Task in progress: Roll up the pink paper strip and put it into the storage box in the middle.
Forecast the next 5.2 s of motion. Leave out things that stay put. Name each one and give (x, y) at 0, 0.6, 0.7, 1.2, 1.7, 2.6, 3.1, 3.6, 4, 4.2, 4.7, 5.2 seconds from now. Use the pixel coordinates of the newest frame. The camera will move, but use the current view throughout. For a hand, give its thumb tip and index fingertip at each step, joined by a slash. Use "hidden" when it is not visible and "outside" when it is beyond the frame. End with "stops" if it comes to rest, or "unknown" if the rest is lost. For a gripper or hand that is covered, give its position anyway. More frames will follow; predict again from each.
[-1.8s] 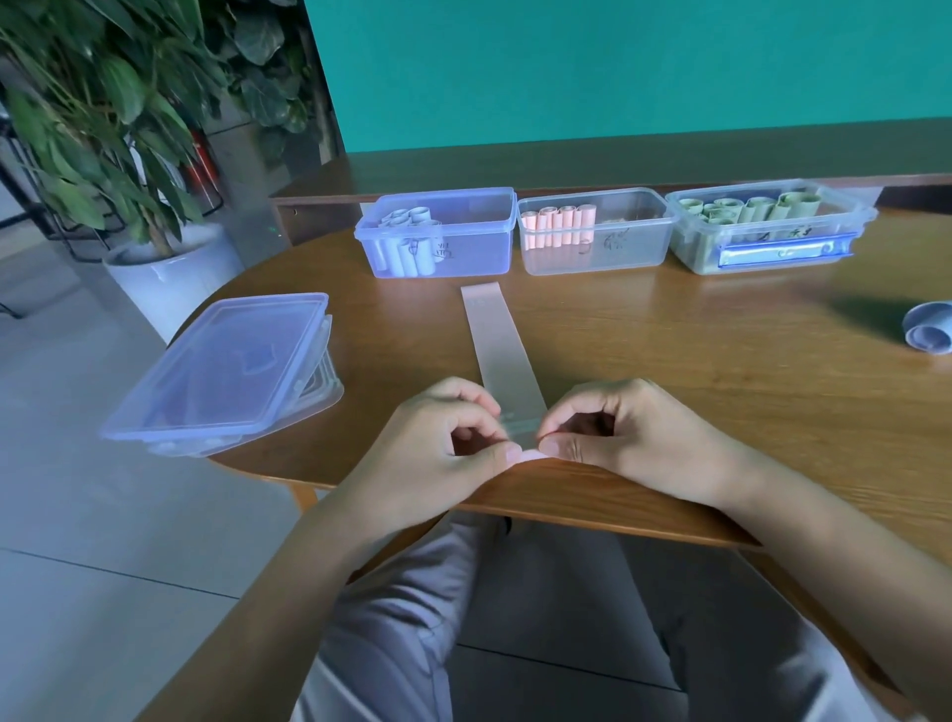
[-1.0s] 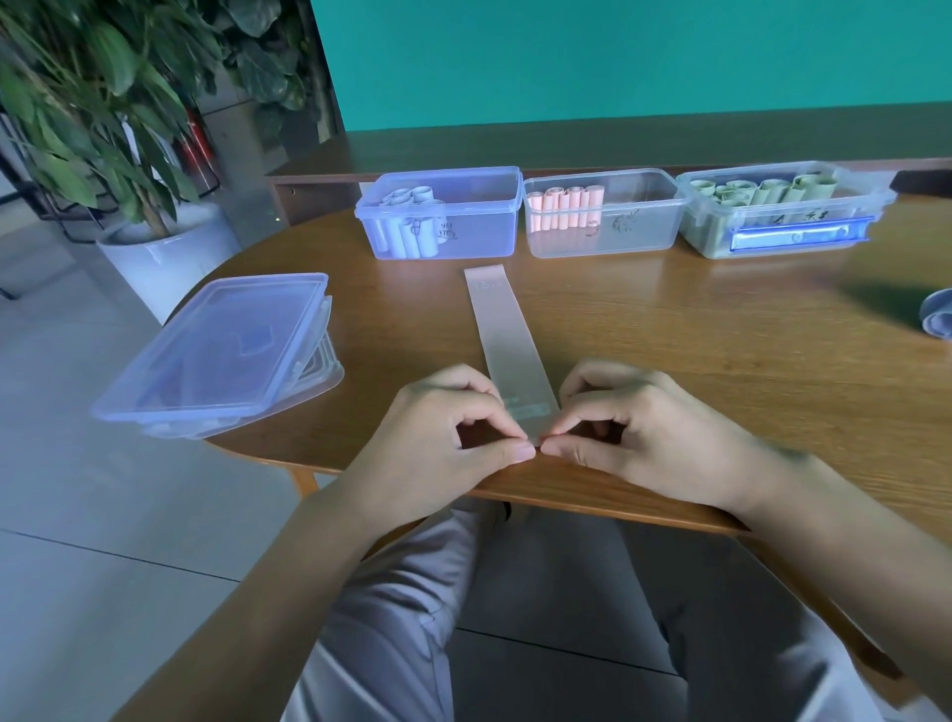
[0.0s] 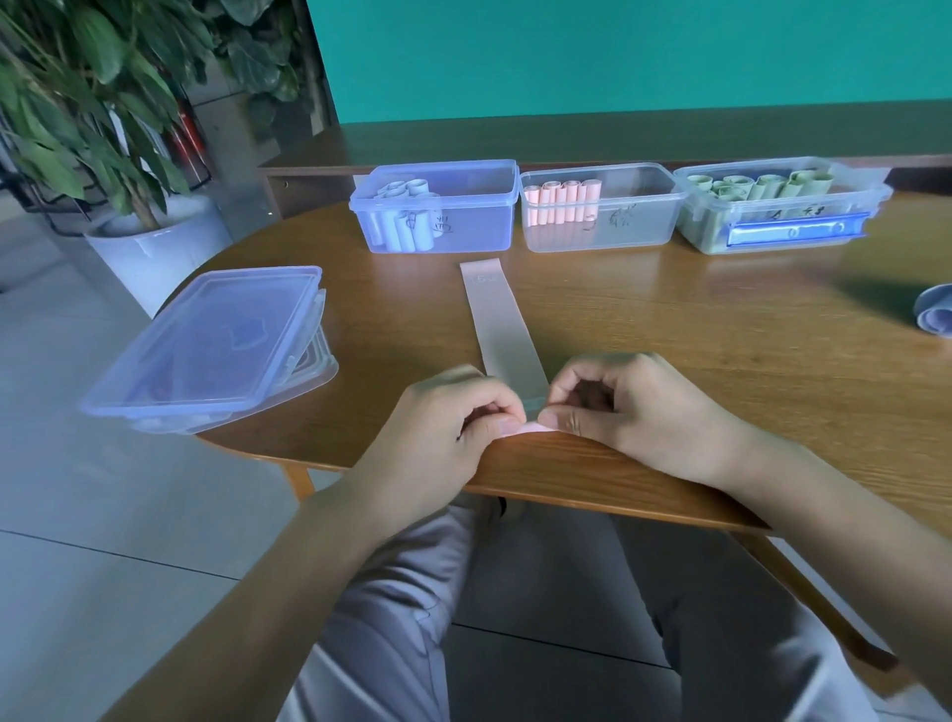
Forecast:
pink paper strip: (503, 339) (503, 335) (503, 335) (503, 330) (502, 329) (499, 320) (498, 315) (498, 310) (496, 307) (495, 303) (492, 300) (492, 293)
left hand: (506, 415)/(516, 422) (520, 419)/(515, 423) (522, 420)/(518, 410) (526, 408)/(521, 412) (516, 404)/(517, 406) (510, 380)/(515, 385) (503, 370)/(514, 374) (498, 361)/(505, 361) (493, 357)/(502, 338) (493, 349)/(502, 341) (492, 343)/(501, 329) (496, 337)/(501, 310)
right hand: (546, 418)/(551, 418) (545, 422)/(534, 415) (544, 417)/(532, 411) (542, 405)/(535, 393) (541, 393)/(528, 395) (537, 391)/(520, 382) (536, 371)/(517, 362) (534, 355)/(513, 351) (527, 354)/(511, 348) (530, 347)/(509, 339) (524, 336)/(504, 329) (517, 328)/(494, 314)

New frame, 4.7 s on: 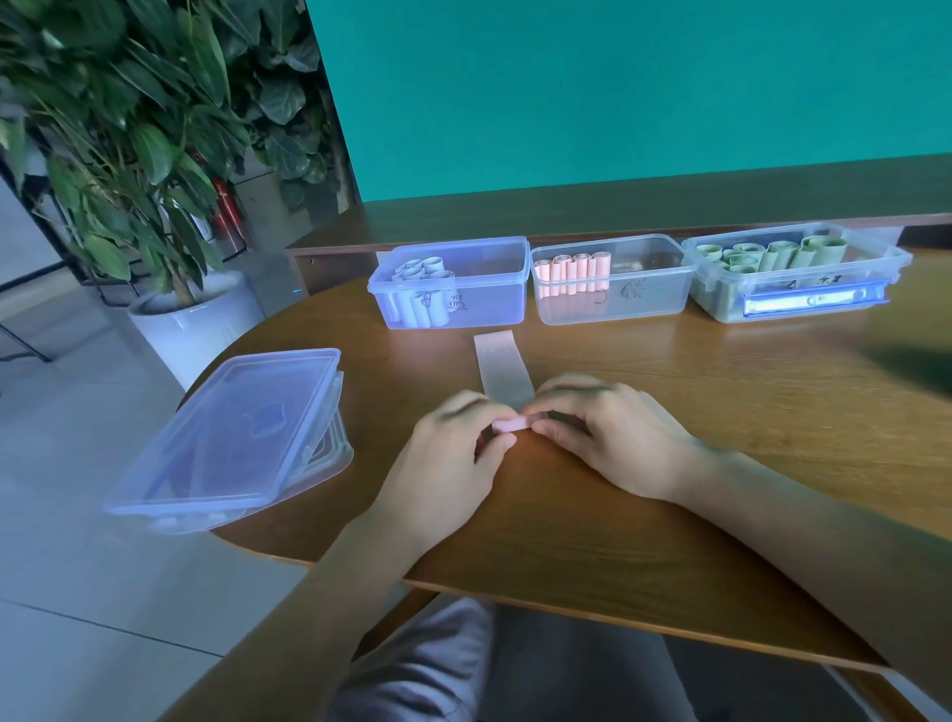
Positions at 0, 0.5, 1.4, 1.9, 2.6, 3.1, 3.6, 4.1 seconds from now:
pink paper strip: (506, 384) (505, 377) (501, 363) (498, 356) (496, 349) (496, 342) (495, 336) (489, 330)
left hand: (507, 429)/(516, 413) (511, 423)/(515, 392) (494, 396)/(499, 378) (490, 383)/(502, 360) (486, 363)/(497, 333) (483, 352)/(496, 320) (481, 343)/(491, 328) (479, 335)/(482, 317)
right hand: (539, 420)/(519, 412) (532, 413)/(508, 397) (526, 396)/(506, 373) (519, 385)/(500, 356) (514, 370)/(495, 345) (507, 363)/(489, 334) (506, 349)/(494, 331) (507, 337)/(492, 321)

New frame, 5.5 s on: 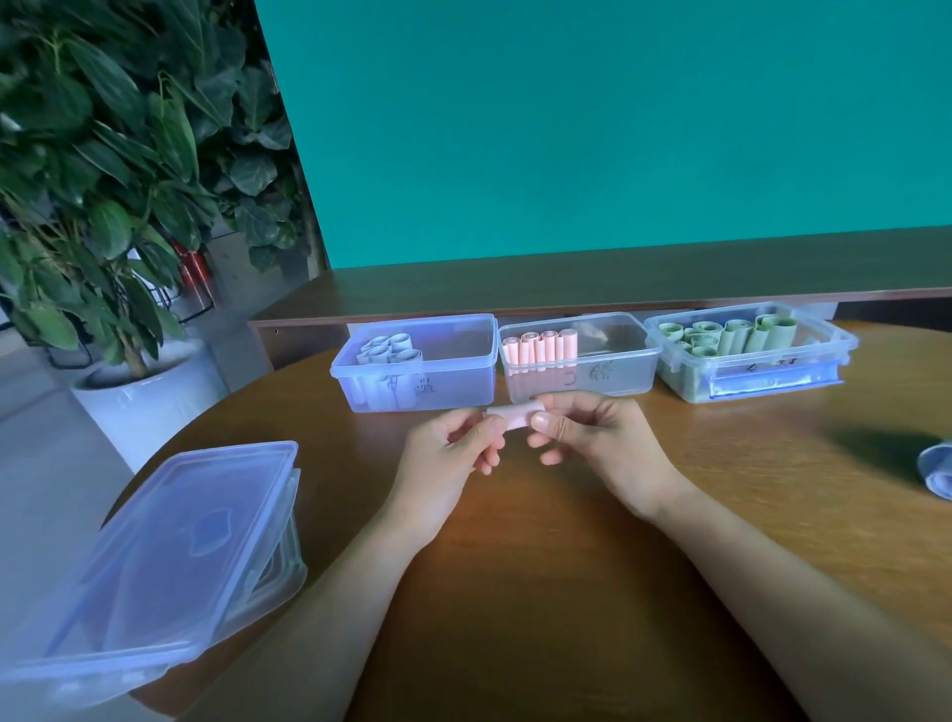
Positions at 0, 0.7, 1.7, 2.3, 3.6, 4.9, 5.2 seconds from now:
pink paper strip: (515, 415) (610, 319) (585, 346) stops
left hand: (496, 419)/(503, 434) (562, 361)/(542, 335) (542, 367)/(542, 357) (546, 366)/(543, 353) (867, 488)/(848, 461) outside outside
right hand: (540, 421)/(531, 410) (626, 304)/(628, 304) (586, 332)/(582, 324) (583, 337)/(586, 323) (941, 529)/(935, 520) outside outside

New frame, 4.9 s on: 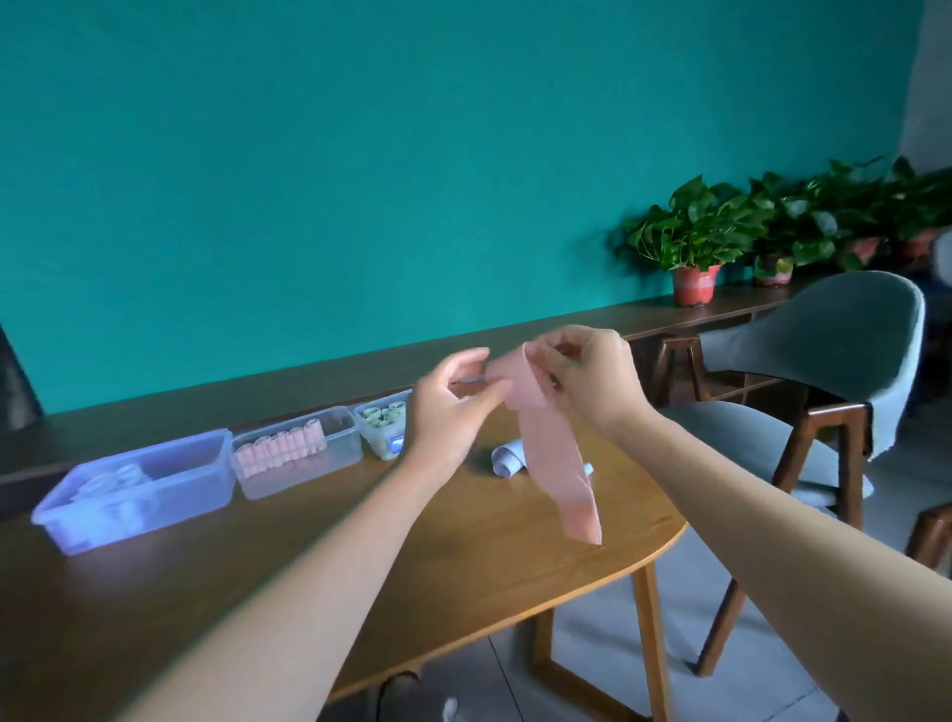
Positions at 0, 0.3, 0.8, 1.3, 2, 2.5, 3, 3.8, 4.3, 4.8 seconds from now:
pink paper strip: (552, 442) (427, 471) (79, 590) (67, 652) (264, 638) (275, 589) (253, 582) (235, 584) stops
left hand: (509, 385)/(490, 351) (386, 393)/(368, 354) (154, 386)/(169, 375) (83, 412)/(121, 445) (234, 508)/(240, 506) (237, 493)/(242, 495) (232, 546)/(229, 529) (250, 660)/(249, 660) (244, 650)/(247, 654) (253, 649)/(255, 650)
right hand: (536, 343)/(532, 354) (428, 345)/(431, 362) (244, 451)/(195, 375) (144, 408)/(157, 405) (256, 499)/(267, 496) (274, 482)/(282, 485) (273, 565)/(279, 553) (278, 652)/(283, 651) (276, 643)/(276, 631) (269, 661)/(268, 651)

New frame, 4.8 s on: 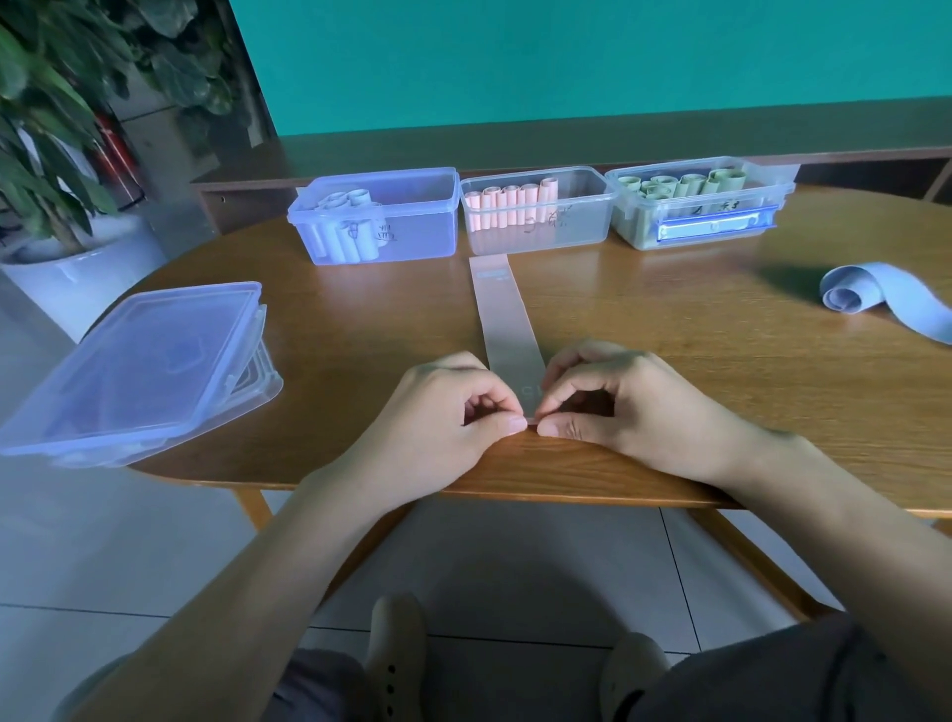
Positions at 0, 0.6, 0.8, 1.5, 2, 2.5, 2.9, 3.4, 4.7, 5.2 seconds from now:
pink paper strip: (507, 333) (507, 331) (507, 331) (507, 324) (505, 321) (501, 314) (502, 307) (504, 307) (500, 295) (499, 288)
left hand: (523, 414)/(523, 414) (510, 394)/(510, 399) (518, 403)/(525, 405) (514, 388)/(526, 393) (516, 394)/(527, 374) (515, 375)/(522, 371) (522, 371)/(521, 363) (514, 363)/(517, 356) (499, 341)/(510, 324) (494, 331)/(508, 307)
right hand: (545, 433)/(538, 421) (535, 397)/(566, 399) (536, 399)/(551, 391) (541, 395)/(530, 402) (539, 388)/(525, 385) (535, 384)/(528, 377) (536, 362)/(521, 361) (537, 355)/(519, 356) (533, 340)/(512, 332) (528, 334)/(508, 313)

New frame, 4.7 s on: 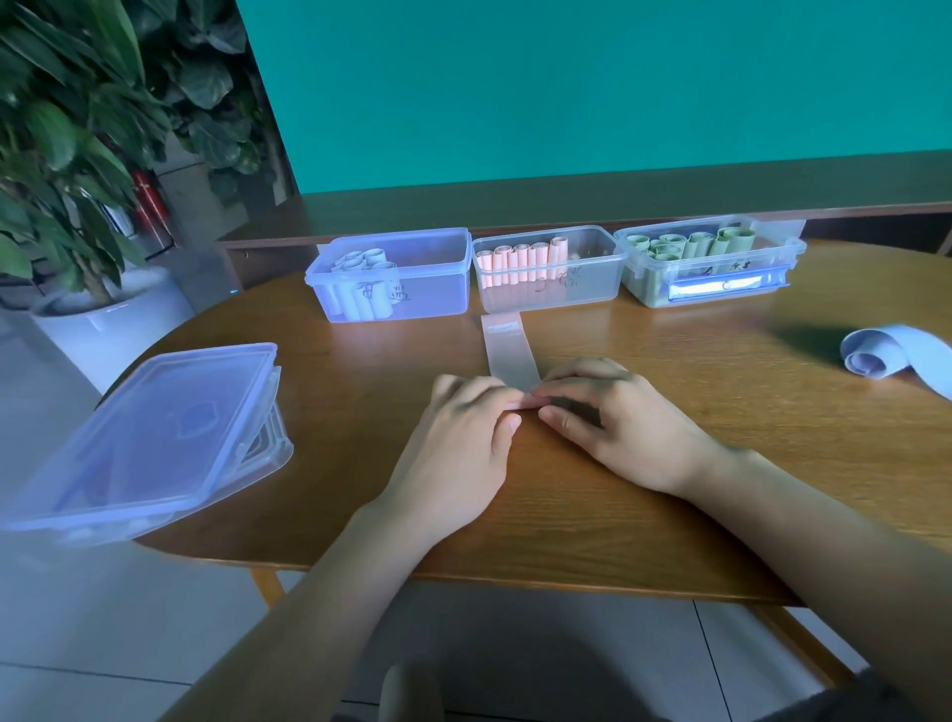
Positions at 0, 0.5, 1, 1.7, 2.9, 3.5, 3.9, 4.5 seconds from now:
pink paper strip: (512, 362) (510, 354) (509, 348) (506, 340) (501, 324) (498, 313) (503, 314) (530, 313)
left hand: (511, 410)/(522, 390) (506, 398)/(520, 372) (502, 387)/(512, 366) (503, 362)/(501, 346) (493, 328)/(498, 309) (495, 321)/(492, 303) (486, 312)/(492, 301) (527, 317)/(523, 308)
right hand: (546, 409)/(524, 398) (540, 400)/(520, 377) (537, 385)/(516, 371) (531, 364)/(513, 353) (518, 331)/(503, 319) (515, 326)/(501, 308) (518, 329)/(507, 303) (545, 323)/(542, 298)

